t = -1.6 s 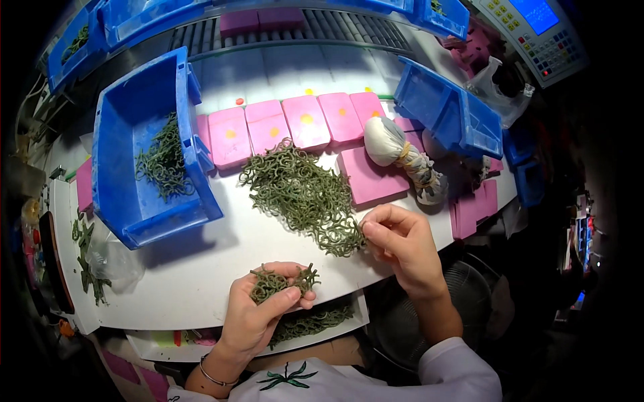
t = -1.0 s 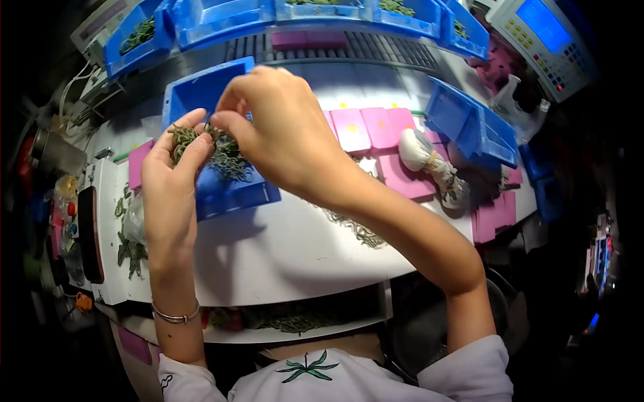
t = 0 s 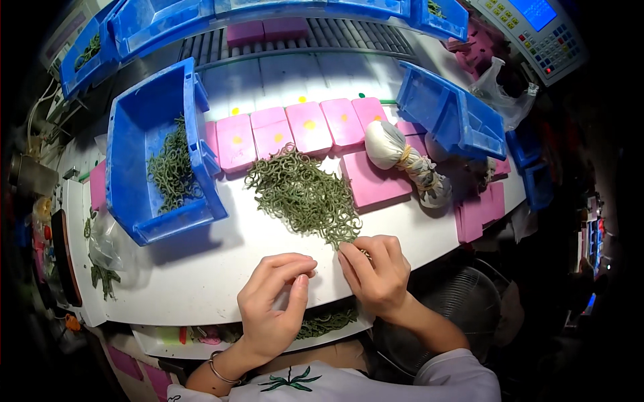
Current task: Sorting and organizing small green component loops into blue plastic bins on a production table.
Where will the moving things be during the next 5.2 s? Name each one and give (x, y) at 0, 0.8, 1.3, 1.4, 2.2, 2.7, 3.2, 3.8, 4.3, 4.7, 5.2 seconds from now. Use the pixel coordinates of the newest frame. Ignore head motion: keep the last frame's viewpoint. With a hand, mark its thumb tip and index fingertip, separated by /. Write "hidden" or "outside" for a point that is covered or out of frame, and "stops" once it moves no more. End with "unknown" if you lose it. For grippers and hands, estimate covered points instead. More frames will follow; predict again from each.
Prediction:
handful of green loops: hidden hidden (348, 255) (336, 261) (284, 295) (281, 292) (278, 290) (297, 292) (288, 291) (291, 292) (284, 291)
left hand: (300, 277)/(311, 265) (303, 272)/(311, 260) (324, 269)/(335, 249) (315, 271)/(325, 253) (296, 291)/(303, 289) (290, 281)/(305, 278) (264, 271)/(298, 275) (284, 263)/(318, 276) (277, 265)/(309, 275) (276, 260)/(319, 268) (270, 259)/(308, 272)
right hand: (349, 256)/(348, 242) (341, 260)/(341, 245) (367, 268)/(374, 244) (370, 268)/(374, 250) (337, 259)/(340, 248) (338, 255)/(341, 243) (333, 308)/(333, 280) (346, 257)/(354, 232) (351, 294)/(350, 281) (332, 295)/(329, 275) (339, 297)/(338, 285)

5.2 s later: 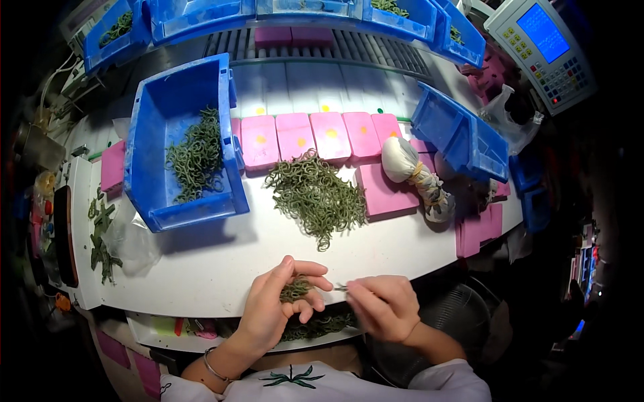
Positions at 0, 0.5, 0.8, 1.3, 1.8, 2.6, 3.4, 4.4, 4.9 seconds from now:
handful of green loops: (294, 289) (280, 287) (285, 284) (279, 285) (287, 288) (289, 285) (300, 286) (285, 291) (257, 288)
left hand: (284, 257)/(318, 273) (270, 259)/(302, 273) (272, 258)/(306, 269) (265, 257)/(303, 268) (274, 261)/(307, 274) (274, 259)/(309, 265) (296, 273)/(315, 266) (270, 259)/(307, 267) (242, 259)/(273, 269)
right hand: (345, 300)/(347, 287) (326, 255)/(342, 249) (329, 282)/(336, 272) (330, 248)/(334, 232) (349, 248)/(351, 236) (342, 256)/(350, 234) (362, 257)/(362, 243) (314, 288)/(310, 276) (320, 269)/(309, 250)

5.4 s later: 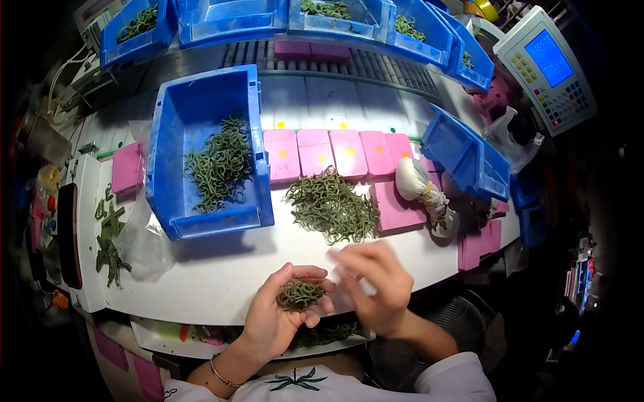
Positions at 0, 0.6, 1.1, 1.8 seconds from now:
handful of green loops: (300, 294) (202, 147) hidden hidden
left hand: (283, 266)/(320, 274) (148, 122)/(187, 114) (296, 281)/(296, 239) (330, 268)/(328, 261)
right hand: (342, 272)/(338, 250) (361, 271)/(362, 259) (357, 274)/(359, 255) (366, 291)/(370, 277)

